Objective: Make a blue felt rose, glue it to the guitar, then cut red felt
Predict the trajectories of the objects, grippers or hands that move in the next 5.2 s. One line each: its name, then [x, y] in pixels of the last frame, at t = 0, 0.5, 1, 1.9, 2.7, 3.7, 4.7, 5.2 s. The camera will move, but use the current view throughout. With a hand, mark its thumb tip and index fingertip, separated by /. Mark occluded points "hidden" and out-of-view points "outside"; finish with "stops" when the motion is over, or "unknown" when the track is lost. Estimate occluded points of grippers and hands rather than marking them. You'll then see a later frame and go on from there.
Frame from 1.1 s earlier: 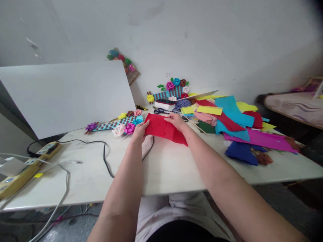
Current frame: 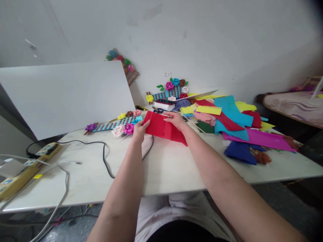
red felt strip: [164, 128] [164, 129] [164, 130] [165, 129] [165, 130] [165, 134] stops
left hand: [151, 120]/[149, 122] [150, 120]/[147, 123] [153, 120]/[149, 123] [151, 120]/[147, 126] [143, 116]/[151, 125] [152, 121]/[152, 126] stops
right hand: [164, 120]/[162, 115] [163, 122]/[162, 116] [165, 114]/[163, 119] [164, 120]/[167, 121] [164, 121]/[168, 122] [162, 125]/[166, 126] [161, 126]/[164, 127] [163, 125]/[166, 125]

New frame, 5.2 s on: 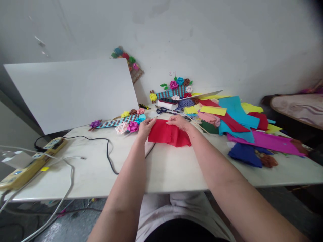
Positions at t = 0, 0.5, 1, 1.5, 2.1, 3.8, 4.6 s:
left hand: [157, 119]/[156, 123] [159, 121]/[156, 126] [164, 123]/[164, 125] [159, 119]/[159, 126] [160, 122]/[159, 124] [158, 128]/[158, 125] [159, 130]/[161, 125]
right hand: [166, 124]/[169, 124] [168, 125]/[171, 125] [170, 123]/[174, 123] [170, 124]/[174, 123] [167, 124]/[171, 123] [163, 125]/[163, 123] [164, 121]/[163, 116]

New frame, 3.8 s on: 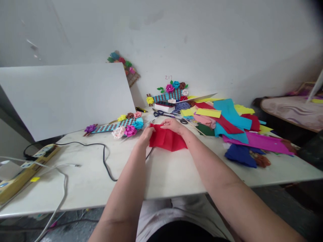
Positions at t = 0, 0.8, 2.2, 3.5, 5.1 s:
red felt strip: [167, 138] [167, 136] [168, 138] [165, 132] [162, 126]
left hand: [155, 132]/[155, 129] [156, 134]/[158, 128] [165, 130]/[163, 129] [156, 123]/[153, 122] [153, 122]/[149, 121]
right hand: [160, 128]/[161, 126] [162, 125]/[160, 119] [161, 124]/[159, 121] [178, 127]/[182, 127] [182, 122]/[183, 121]

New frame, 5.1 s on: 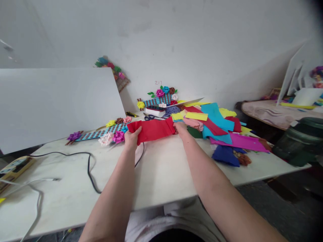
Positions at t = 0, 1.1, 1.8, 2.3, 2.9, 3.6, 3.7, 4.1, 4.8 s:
scissors with black and yellow handles: [171, 124] [171, 124] [175, 123] [176, 117] [168, 116] [161, 120] [160, 120] [164, 116] [168, 128]
right hand: [173, 126]/[173, 125] [173, 131]/[173, 129] [179, 120]/[177, 121] [183, 119]/[182, 119] [176, 117]/[176, 119] [166, 119]/[164, 119] [165, 118]/[164, 118] [167, 116]/[166, 117] [166, 133]/[169, 128]

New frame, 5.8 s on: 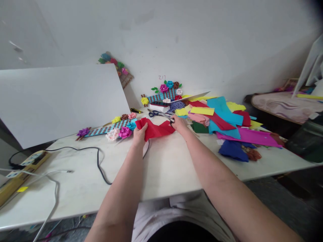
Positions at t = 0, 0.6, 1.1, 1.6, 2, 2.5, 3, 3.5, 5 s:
red felt strip: [156, 130] [155, 130] [155, 129] [157, 127] [157, 128] [155, 128] [152, 127] [149, 127] [150, 125]
scissors with black and yellow handles: [170, 119] [167, 124] [171, 122] [180, 112] [184, 112] [169, 121] [165, 125] [158, 124] [164, 132]
left hand: [148, 123]/[146, 122] [147, 123]/[146, 122] [147, 123]/[145, 122] [146, 123]/[145, 122] [146, 123]/[145, 122] [146, 123]/[145, 122] [144, 123]/[143, 122] [143, 122]/[143, 122] [141, 121]/[140, 121]
right hand: [171, 124]/[171, 119] [171, 129]/[168, 125] [173, 126]/[171, 123] [181, 118]/[181, 115] [183, 118]/[184, 115] [165, 121]/[165, 120] [163, 127]/[162, 128] [156, 123]/[155, 126] [161, 132]/[162, 137]

